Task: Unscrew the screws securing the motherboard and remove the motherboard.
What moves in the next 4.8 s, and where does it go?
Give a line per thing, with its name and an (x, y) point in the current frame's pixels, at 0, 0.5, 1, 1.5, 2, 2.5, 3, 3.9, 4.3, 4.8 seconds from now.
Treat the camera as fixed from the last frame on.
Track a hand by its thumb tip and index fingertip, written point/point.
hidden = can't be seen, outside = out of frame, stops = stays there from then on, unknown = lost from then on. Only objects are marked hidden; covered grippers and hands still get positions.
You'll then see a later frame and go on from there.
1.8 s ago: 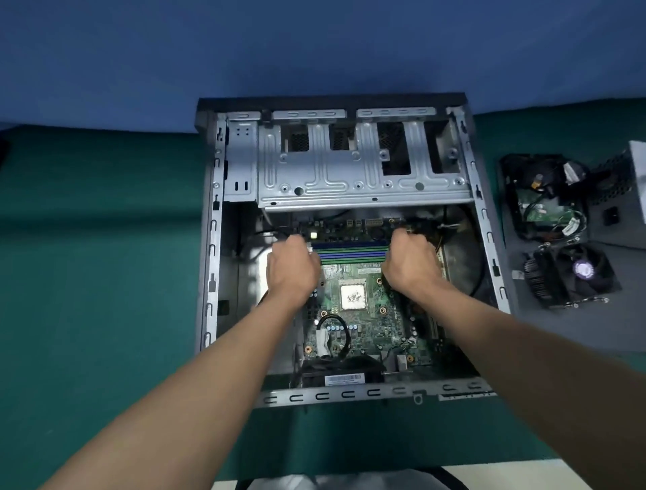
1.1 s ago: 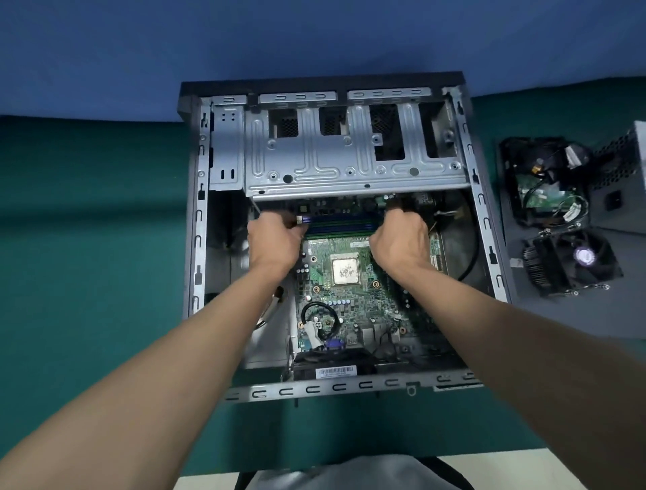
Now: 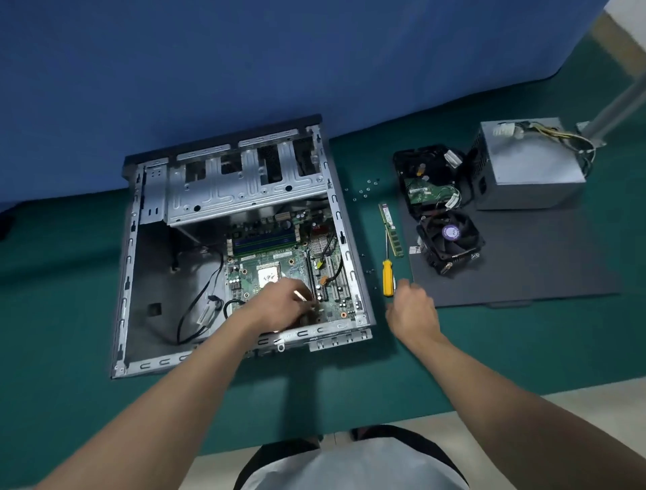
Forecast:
slim silver screwdriver: (396, 286) (401, 291) (315, 396) (243, 404) (242, 402) (243, 397) (243, 393) (240, 405) stops
left hand: (308, 301)/(312, 299) (285, 296)/(284, 309) (181, 385)/(174, 377) (239, 375)/(246, 372) (249, 364)/(255, 362) (254, 367)/(260, 361) (254, 364)/(260, 361) (257, 364)/(255, 362) (261, 370)/(258, 368) (259, 374)/(257, 373)
right hand: (393, 307)/(402, 296) (396, 287)/(397, 292) (322, 386)/(312, 387) (256, 389)/(241, 396) (252, 384)/(238, 391) (254, 376)/(243, 385) (254, 374)/(245, 384) (251, 409)/(242, 413) (252, 406)/(249, 415) (249, 412)/(245, 416)

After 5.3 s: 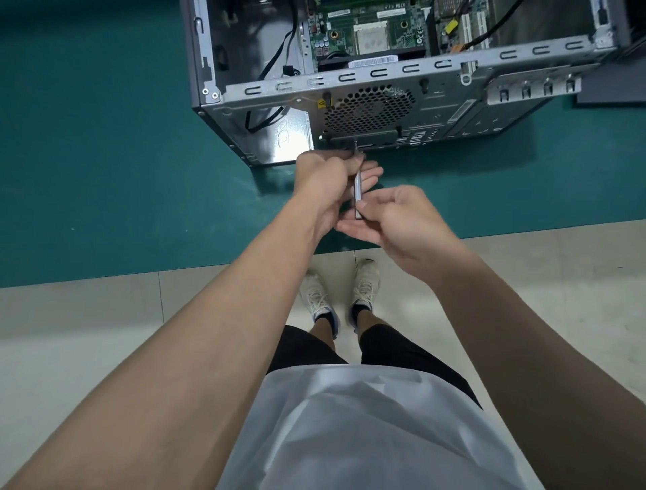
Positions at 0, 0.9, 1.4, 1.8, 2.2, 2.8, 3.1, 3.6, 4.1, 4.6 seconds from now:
slim silver screwdriver: (357, 188) (359, 188) (359, 187) (358, 187) (359, 186) (358, 184) (366, 172) (460, 99) outside (339, 46)
short black cable with port connectors: (337, 56) (337, 56) (337, 56) (337, 56) (337, 56) (337, 56) (337, 56) (337, 56) (337, 56) (359, 80)
left hand: (362, 164)/(364, 165) (362, 163)/(367, 169) (359, 165)/(365, 168) (361, 164)/(364, 167) (359, 164)/(363, 168) (370, 163)/(364, 170) (354, 156)/(366, 165) (281, 10)/(284, 13) (293, 20)/(291, 64) (300, 28)/(288, 72)
right hand: (358, 204)/(347, 212) (354, 212)/(347, 210) (358, 212)/(349, 213) (357, 203)/(346, 214) (361, 200)/(352, 207) (358, 195)/(353, 195) (360, 182)/(359, 188) (460, 120)/(440, 92) (316, 20)/(300, 12) (334, 83)/(350, 74)

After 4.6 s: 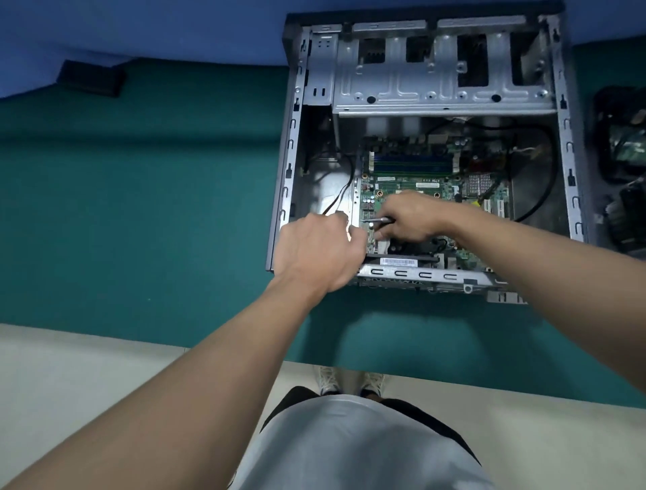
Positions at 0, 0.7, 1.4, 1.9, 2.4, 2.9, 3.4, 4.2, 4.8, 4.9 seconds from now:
slim silver screwdriver: (380, 219) (436, 197) (645, 187) (573, 256) (590, 256) stops
short black cable with port connectors: (392, 242) (409, 228) (436, 227) (453, 236) (466, 214) (461, 240) stops
left hand: (351, 220)/(337, 236) (367, 210)/(358, 207) (427, 168)/(439, 163) (438, 190)/(446, 185) (453, 185)/(460, 181) (472, 215)/(482, 206) (474, 216)/(474, 199) (470, 215)/(456, 190) stops
right hand: (372, 238)/(385, 238) (421, 214)/(415, 218) (633, 187)/(608, 177) (582, 272)/(573, 271) (479, 194)/(471, 165) (475, 185)/(470, 189) (479, 195)/(465, 202) (470, 196)/(468, 200) (462, 191)/(472, 203) (466, 191)/(472, 200)

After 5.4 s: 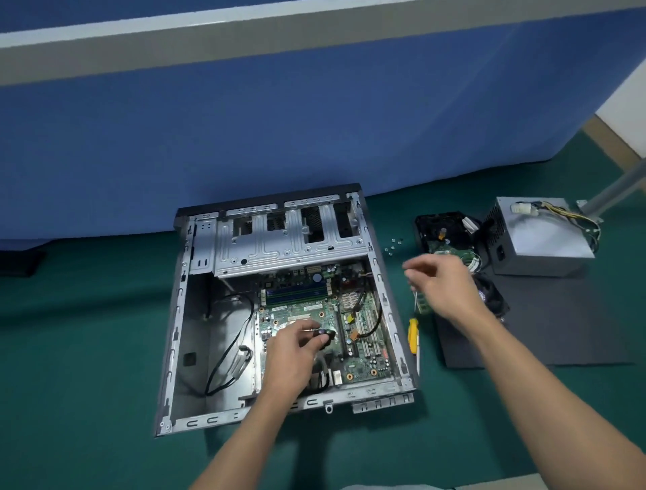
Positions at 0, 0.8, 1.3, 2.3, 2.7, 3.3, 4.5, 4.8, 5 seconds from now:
short black cable with port connectors: (325, 361) (321, 364) (296, 342) (287, 336) (281, 322) (290, 328) (402, 268) (423, 299) (417, 307)
left hand: (325, 334)/(321, 323) (316, 334)/(316, 329) (287, 300)/(288, 292) (258, 298)/(254, 295) (260, 309)/(258, 305) (252, 366)/(255, 357) (311, 367)/(315, 354) (337, 376)/(339, 366) (322, 375)/(330, 357)
right hand: (406, 271)/(401, 268) (406, 310)/(396, 304) (328, 350)/(322, 341) (327, 344)/(323, 348) (274, 360)/(275, 355) (278, 363)/(286, 367) (425, 253)/(419, 254) (428, 303)/(426, 306) (441, 327)/(439, 330)

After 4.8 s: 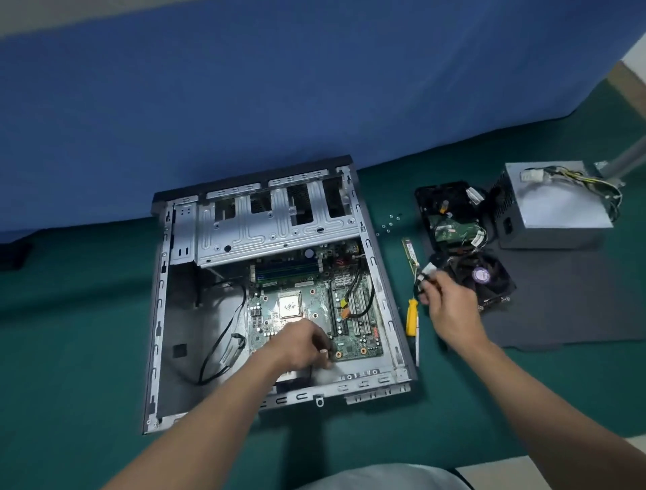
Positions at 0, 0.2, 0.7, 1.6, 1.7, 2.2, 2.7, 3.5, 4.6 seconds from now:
green motherboard: (313, 306) (313, 307) (308, 307) (283, 299) (271, 301) (263, 311) (271, 281) (485, 241) (543, 237)
left hand: (331, 363)/(333, 352) (316, 362)/(324, 343) (298, 357)/(286, 375) (288, 366)/(274, 376) (288, 367)/(275, 375) (287, 380)/(279, 373) (286, 380)/(281, 366) (399, 323)/(372, 295) (394, 324)/(366, 290)
right hand: (427, 284)/(424, 287) (441, 308)/(439, 311) (317, 332)/(309, 321) (267, 325)/(264, 312) (249, 320)/(242, 301) (214, 269)/(202, 268) (197, 248)/(179, 226) (518, 295)/(508, 270) (530, 287)/(507, 269)

